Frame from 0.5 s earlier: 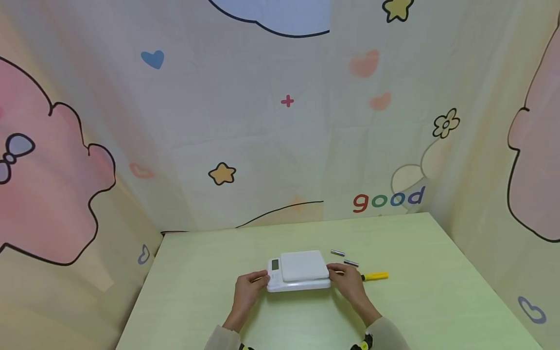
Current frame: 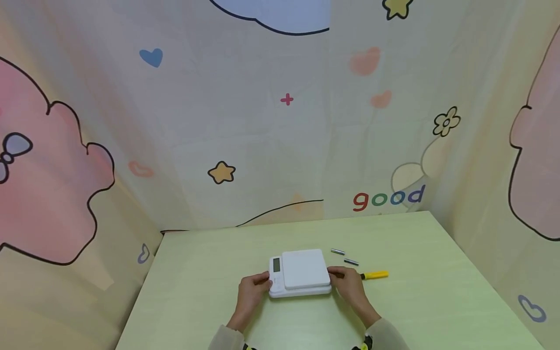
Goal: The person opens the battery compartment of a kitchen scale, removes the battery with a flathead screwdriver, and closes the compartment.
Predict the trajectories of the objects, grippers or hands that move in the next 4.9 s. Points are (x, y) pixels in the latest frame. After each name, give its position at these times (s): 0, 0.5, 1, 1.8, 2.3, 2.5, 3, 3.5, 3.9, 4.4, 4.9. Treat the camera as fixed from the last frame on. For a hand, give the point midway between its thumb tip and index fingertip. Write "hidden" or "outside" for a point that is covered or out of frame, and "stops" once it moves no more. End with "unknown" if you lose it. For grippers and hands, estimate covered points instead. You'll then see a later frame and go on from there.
left hand: (275, 271) (275, 274) (273, 268) (273, 256) (278, 255) (279, 256) (277, 259) (274, 264) (274, 270) (275, 277) (278, 285)
right hand: (328, 266) (327, 269) (330, 266) (331, 280) (327, 282) (327, 282) (328, 278) (330, 271) (329, 265) (327, 259) (322, 252)

